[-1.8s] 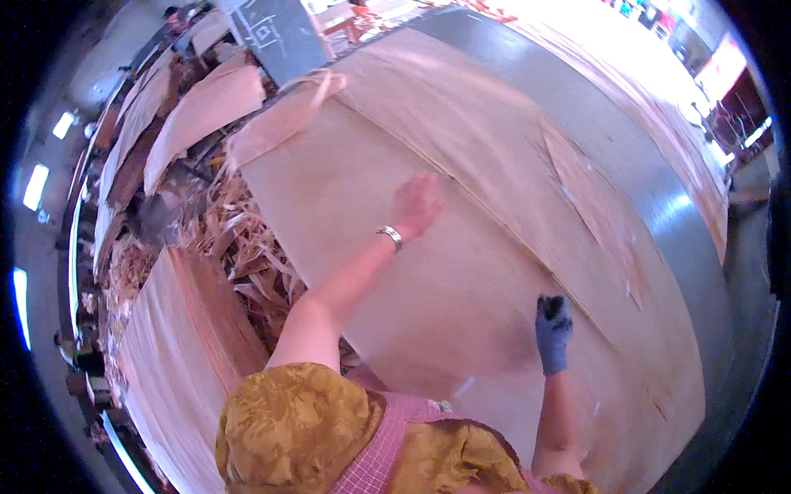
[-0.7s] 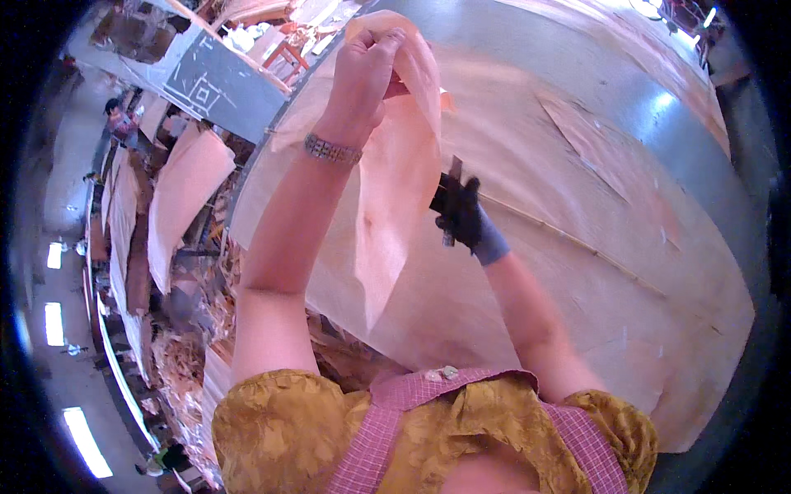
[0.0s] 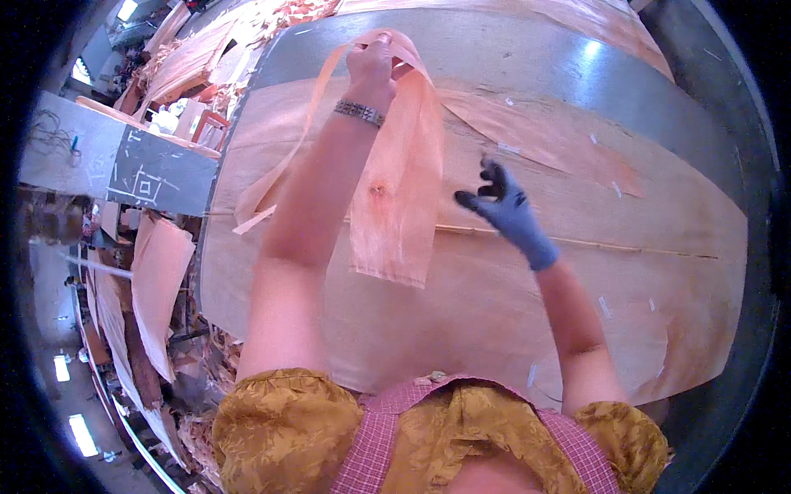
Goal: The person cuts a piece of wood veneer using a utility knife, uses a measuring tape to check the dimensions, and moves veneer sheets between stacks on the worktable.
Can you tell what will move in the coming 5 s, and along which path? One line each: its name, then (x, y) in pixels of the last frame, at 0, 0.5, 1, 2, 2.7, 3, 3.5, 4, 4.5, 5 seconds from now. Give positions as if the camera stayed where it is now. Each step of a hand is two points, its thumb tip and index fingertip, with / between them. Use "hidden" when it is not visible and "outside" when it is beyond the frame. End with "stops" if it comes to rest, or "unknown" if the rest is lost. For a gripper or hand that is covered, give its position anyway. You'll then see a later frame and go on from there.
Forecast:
utility knife: (491, 173) (489, 173) (539, 102) (535, 94) (516, 117) (513, 117) (513, 113) (428, 84) (459, 111) (535, 115)
long veneer piece with a knot: (400, 161) (435, 156) (464, 108) (460, 97) (461, 97) (457, 95) (450, 96) (405, 104) (408, 103) (470, 103)
left hand: (385, 33)/(388, 34) (427, 102)/(425, 80) (462, 97)/(457, 81) (495, 121)/(475, 97) (477, 120)/(467, 94) (478, 116)/(465, 90) (449, 102)/(430, 82) (417, 90)/(411, 79) (418, 89)/(416, 75) (467, 103)/(463, 88)
right hand: (464, 193)/(480, 167) (485, 190)/(482, 188) (536, 115)/(542, 109) (530, 100)/(533, 91) (514, 120)/(515, 104) (516, 120)/(518, 104) (516, 115)/(519, 103) (438, 91)/(438, 84) (465, 116)/(468, 112) (539, 118)/(539, 114)

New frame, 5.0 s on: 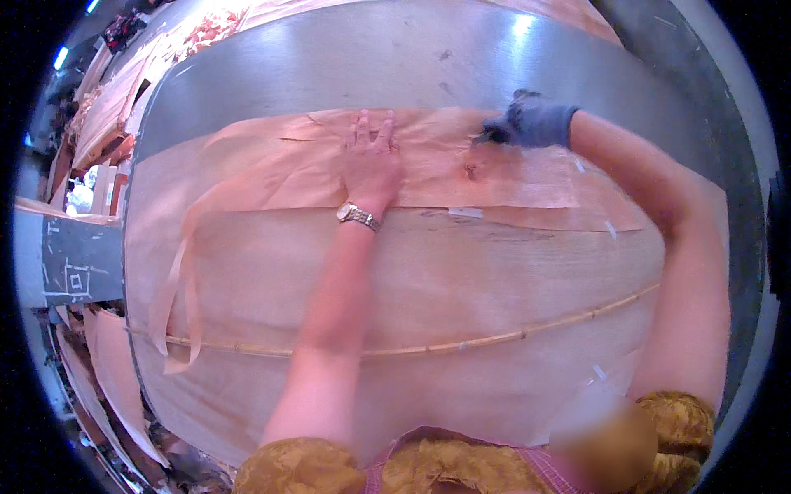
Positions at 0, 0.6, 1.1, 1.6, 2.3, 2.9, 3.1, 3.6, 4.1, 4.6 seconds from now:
utility knife: (492, 136) (532, 220) (444, 391) (377, 454) (116, 467) hidden hidden hidden hidden (342, 415)
long veneer piece with a knot: (395, 163) (395, 170) (328, 283) (196, 487) hidden hidden hidden hidden hidden hidden
white tape strip: hidden hidden hidden hidden hidden hidden hidden (74, 413) outside (341, 454)
left hand: (392, 138)/(384, 114) (400, 134)/(391, 112) (342, 272)/(327, 275) outside unknown
right hand: (499, 141)/(497, 133) (536, 219)/(543, 216) (444, 395)/(449, 383) (377, 458)/(375, 448) (118, 468)/(111, 462) unknown

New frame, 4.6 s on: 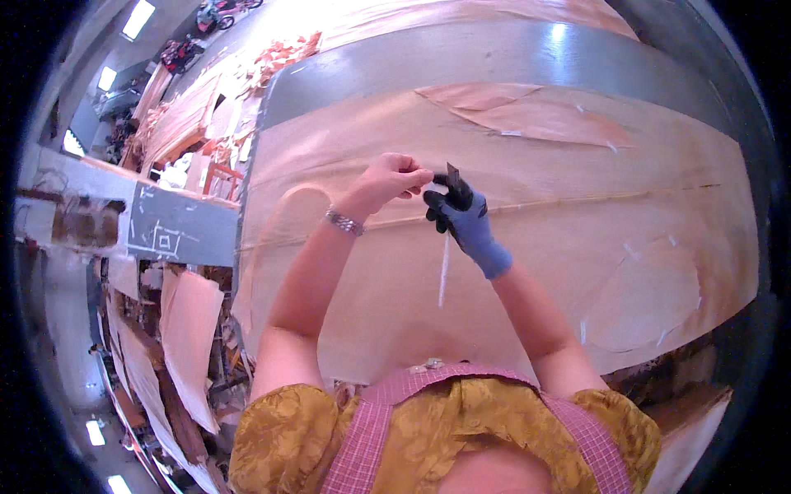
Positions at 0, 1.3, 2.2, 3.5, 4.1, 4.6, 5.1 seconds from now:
utility knife: (455, 183) (512, 114) (549, 92) (548, 104) (555, 145) (477, 100) (483, 110)
white tape strip: (445, 253) (500, 130) (548, 120) (538, 112) (498, 113) (463, 115) (466, 116)
left hand: (429, 169)/(423, 178) (440, 111)/(441, 101) (501, 113)/(505, 100) (526, 114)/(529, 103) (537, 160)/(543, 145) (455, 119)/(455, 102) (458, 120)/(462, 106)
right hand: (432, 195)/(434, 181) (496, 120)/(496, 126) (539, 100)/(539, 103) (542, 109)/(547, 113) (553, 149)/(557, 153) (467, 110)/(473, 115) (474, 117)/(485, 123)

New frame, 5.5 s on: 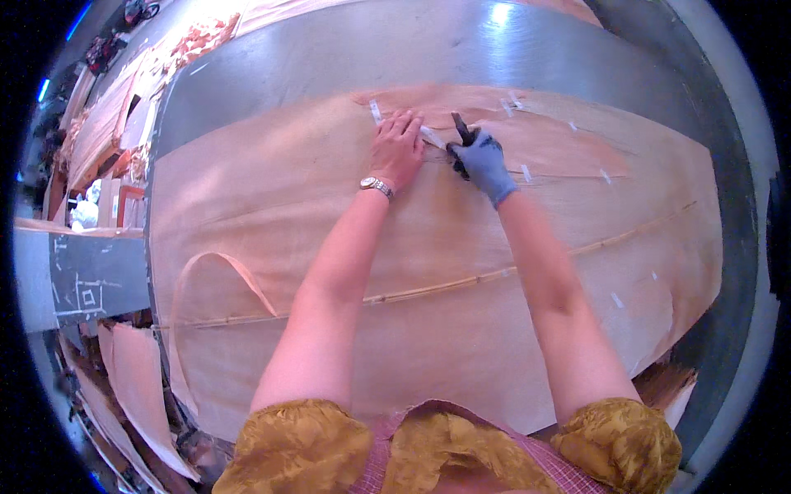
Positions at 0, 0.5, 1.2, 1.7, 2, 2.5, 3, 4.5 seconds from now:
utility knife: (462, 130) (467, 421) (353, 463) (258, 443) (204, 394) (219, 431) (196, 408) (191, 399)
large veneer sheet: (439, 253) (439, 253) (439, 253) (439, 253) (439, 253) (439, 253) (390, 275) (395, 365)
thin bamboo stick: (439, 287) (439, 287) (439, 287) (330, 263) (328, 308) (388, 376) (371, 380) hidden
narrow curled veneer strip: (185, 267) (185, 267) (173, 342) (186, 373) hidden hidden hidden hidden
left hand: (419, 137)/(422, 115) (374, 239)/(370, 201) (160, 364)/(145, 355) (172, 323)/(172, 318) (167, 365)/(168, 358) (159, 387)/(164, 376) (180, 204)/(178, 169) (264, 459)/(270, 453)
right hand: (451, 148)/(467, 148) (453, 422)/(453, 418) (342, 464)/(343, 459) (246, 441)/(250, 435) (193, 393)/(200, 382) (222, 433)/(223, 428) (198, 405)/(200, 403) (182, 386)/(197, 406)

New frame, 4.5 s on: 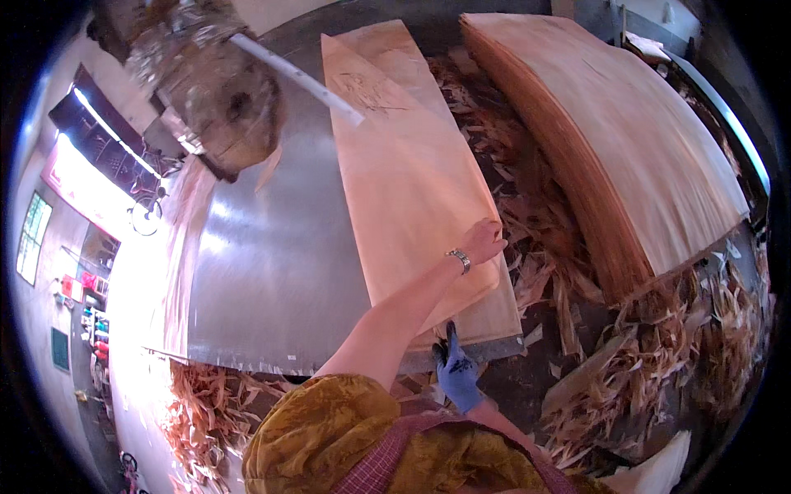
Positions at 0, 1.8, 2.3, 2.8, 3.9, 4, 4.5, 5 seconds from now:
utility knife: (450, 336) (416, 87) (576, 216) (409, 106) (436, 99) (485, 127) (583, 374) (573, 432)
large veneer sheet: (414, 185) (405, 171) stops
bunch of veneer scraps: (368, 93) (393, 96) (525, 144) hidden hidden hidden hidden hidden
left hand: (502, 243)/(492, 239) (348, 247)/(334, 235) (350, 240)/(336, 232) (350, 242)/(335, 232) (348, 249)/(333, 237) (346, 245)/(332, 234) (335, 239)/(320, 233) (330, 297)/(322, 296)
right hand: (438, 351)/(455, 325) (408, 90)/(410, 90) (571, 212)/(577, 205) (405, 109)/(410, 110) (430, 98)/(426, 98) (479, 122)/(478, 122) (578, 380)/(578, 382) (567, 432)/(565, 434)

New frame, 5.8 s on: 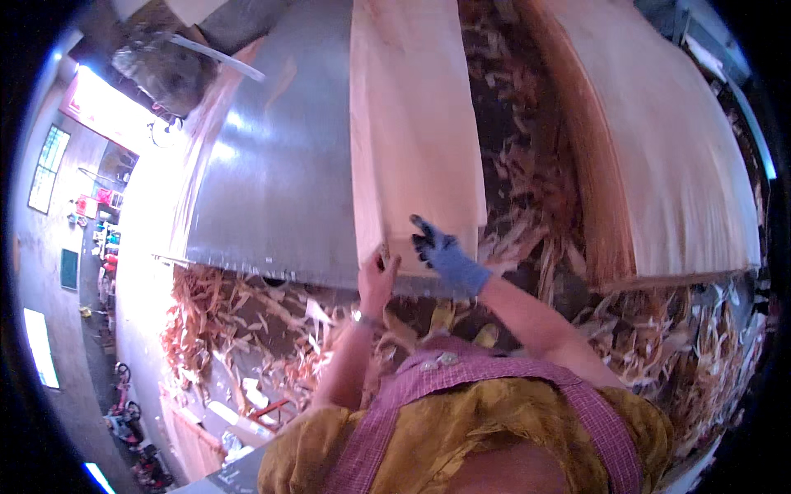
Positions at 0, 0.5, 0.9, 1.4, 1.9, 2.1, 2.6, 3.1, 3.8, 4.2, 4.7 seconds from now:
utility knife: (423, 230) (457, 206) (522, 196) (688, 229) (758, 250) (768, 252) (770, 240) (757, 246) (733, 258) (731, 262) (730, 264)
large veneer sheet: (414, 130) (424, 94) (441, 103) (566, 105) (656, 127) (682, 131) (693, 137) (687, 141) (674, 140) (676, 146) (674, 151)
left hand: (397, 257)/(387, 263) (408, 258)/(406, 268) (464, 286)/(455, 288) (521, 280)/(526, 298) (568, 239)/(567, 234) (612, 229)/(610, 225) (661, 225)/(660, 233) (650, 240)/(651, 245) (634, 251)/(631, 254) (637, 259)/(630, 258) (639, 263)/(635, 264)
right hand: (417, 243)/(416, 225) (441, 203)/(443, 213) (509, 199)/(506, 208) (686, 224)/(687, 230) (757, 249)/(754, 254) (767, 247)/(764, 253) (770, 236)/(766, 239) (755, 243)/(754, 251) (732, 254)/(731, 257) (731, 259)/(731, 258) (729, 261)/(730, 258)

